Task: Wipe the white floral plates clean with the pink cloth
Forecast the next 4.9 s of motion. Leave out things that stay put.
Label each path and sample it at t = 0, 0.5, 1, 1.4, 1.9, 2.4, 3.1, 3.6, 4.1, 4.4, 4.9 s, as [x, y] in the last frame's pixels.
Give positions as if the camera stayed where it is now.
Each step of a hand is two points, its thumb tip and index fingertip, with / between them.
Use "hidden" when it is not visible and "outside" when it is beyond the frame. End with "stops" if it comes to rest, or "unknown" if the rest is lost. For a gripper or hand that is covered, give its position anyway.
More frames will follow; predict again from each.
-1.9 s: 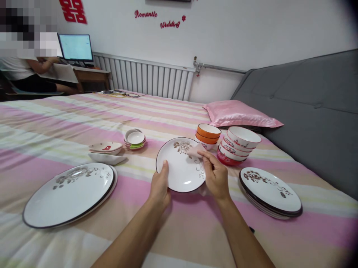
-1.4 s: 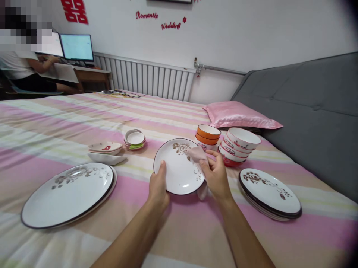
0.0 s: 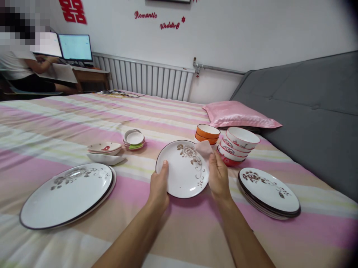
white floral plate: [182, 169] [182, 171] [179, 167] [180, 168] [183, 169] [190, 181] [192, 214] [194, 225] [198, 168] [190, 165] [193, 163]
pink cloth: [205, 151] [194, 158] [194, 157] [196, 156] [199, 158] [202, 160] [194, 180] [191, 186] [213, 161] [206, 163] [213, 158]
left hand: [169, 161]/[170, 164] [170, 161]/[171, 164] [165, 160]/[168, 160] [167, 160]/[170, 161] [171, 160]/[172, 161] [182, 165]/[180, 167] [189, 187]/[183, 180] [189, 173]/[196, 187] [175, 159]/[191, 169] [195, 173]/[191, 168] [195, 177]/[191, 166]
right hand: [212, 154]/[208, 145] [199, 160]/[202, 146] [195, 166]/[195, 166] [196, 160]/[193, 158] [198, 158]/[195, 157] [201, 159]/[199, 157] [193, 180]/[192, 184] [192, 187]/[191, 189] [209, 157]/[207, 156] [204, 158]/[202, 157] [209, 154]/[209, 152]

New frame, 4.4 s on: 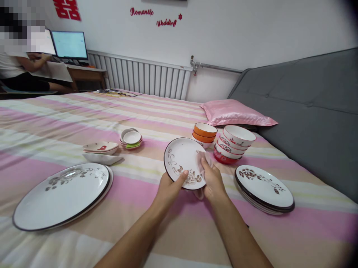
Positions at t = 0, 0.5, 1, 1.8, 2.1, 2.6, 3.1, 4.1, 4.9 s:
white floral plate: [186, 164] [189, 161] [195, 169] [199, 185] [199, 190] [187, 171] [188, 174] [189, 175] [184, 174]
pink cloth: [202, 162] [209, 156] [212, 156] [209, 162] [207, 165] [206, 159] [201, 161] [203, 160] [198, 161]
left hand: [191, 171]/[187, 167] [191, 176]/[187, 165] [192, 183]/[188, 169] [190, 199]/[190, 177] [187, 202]/[190, 184] [174, 171]/[173, 163] [175, 168]/[176, 157] [175, 167]/[178, 160] [169, 166]/[172, 159]
right hand: [201, 156]/[199, 155] [205, 152]/[206, 150] [208, 152]/[208, 148] [203, 163]/[202, 157] [200, 168]/[201, 167] [196, 161]/[197, 156] [195, 163]/[195, 161] [201, 158]/[198, 163] [199, 162]/[197, 163]

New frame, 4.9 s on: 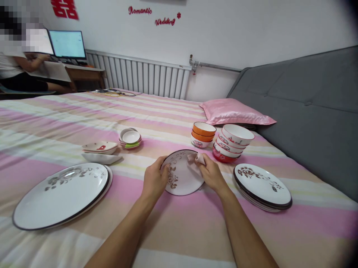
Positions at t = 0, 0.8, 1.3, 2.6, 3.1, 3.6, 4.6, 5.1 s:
white floral plate: [183, 173] [179, 189] [181, 188] hidden [179, 190] [181, 189] stops
pink cloth: [197, 160] [191, 170] [222, 161] [194, 182] [197, 178] [203, 185] [189, 198] [189, 191]
left hand: [167, 165]/[171, 158] [175, 167]/[172, 169] [172, 164]/[173, 169] unknown
right hand: [197, 161]/[195, 162] [197, 169]/[190, 167] [246, 154]/[243, 153] [176, 203]/[167, 194] [172, 178]/[168, 173] [190, 178]/[186, 177] [168, 191]/[162, 184] [179, 168]/[176, 165]

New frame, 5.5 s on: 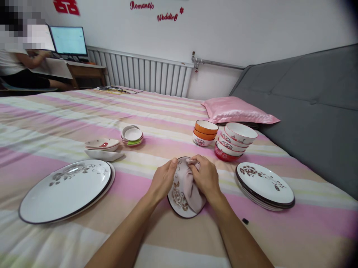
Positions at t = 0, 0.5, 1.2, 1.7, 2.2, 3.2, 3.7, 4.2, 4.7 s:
pink cloth: [194, 190] [201, 195] [205, 211] [200, 213] [193, 204] [204, 205] [199, 211] [197, 200] [196, 191]
right hand: [193, 163]/[190, 162] [201, 177]/[198, 174] [199, 204]/[193, 199] [183, 209]/[176, 203] [175, 185]/[169, 181] [196, 191]/[193, 188] [186, 194]/[183, 190] [187, 175]/[186, 175] [196, 168]/[195, 165]

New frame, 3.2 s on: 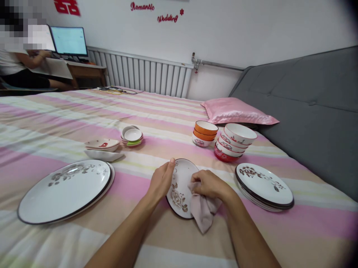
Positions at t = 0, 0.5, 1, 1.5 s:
pink cloth: [203, 206] [198, 212] [196, 200] [195, 192]
right hand: [196, 192]/[193, 189] [185, 195]/[182, 191] [187, 176]/[186, 175] [196, 168]/[195, 166]

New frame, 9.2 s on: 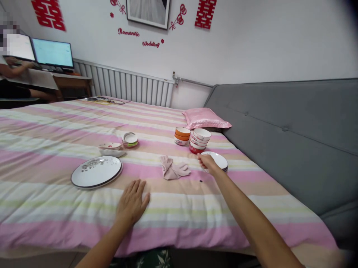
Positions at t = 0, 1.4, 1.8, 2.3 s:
pink cloth: [175, 169] [176, 171] [175, 171] [181, 162]
white floral plate: [96, 170] [103, 172] [122, 167] [157, 167]
left hand: [148, 194]/[145, 182] [110, 185]/[112, 179] [121, 182]/[128, 175] [163, 184]/[164, 180]
right hand: [194, 155]/[195, 156] [164, 165]/[163, 163] [166, 164]/[165, 162] [182, 148]/[184, 148]

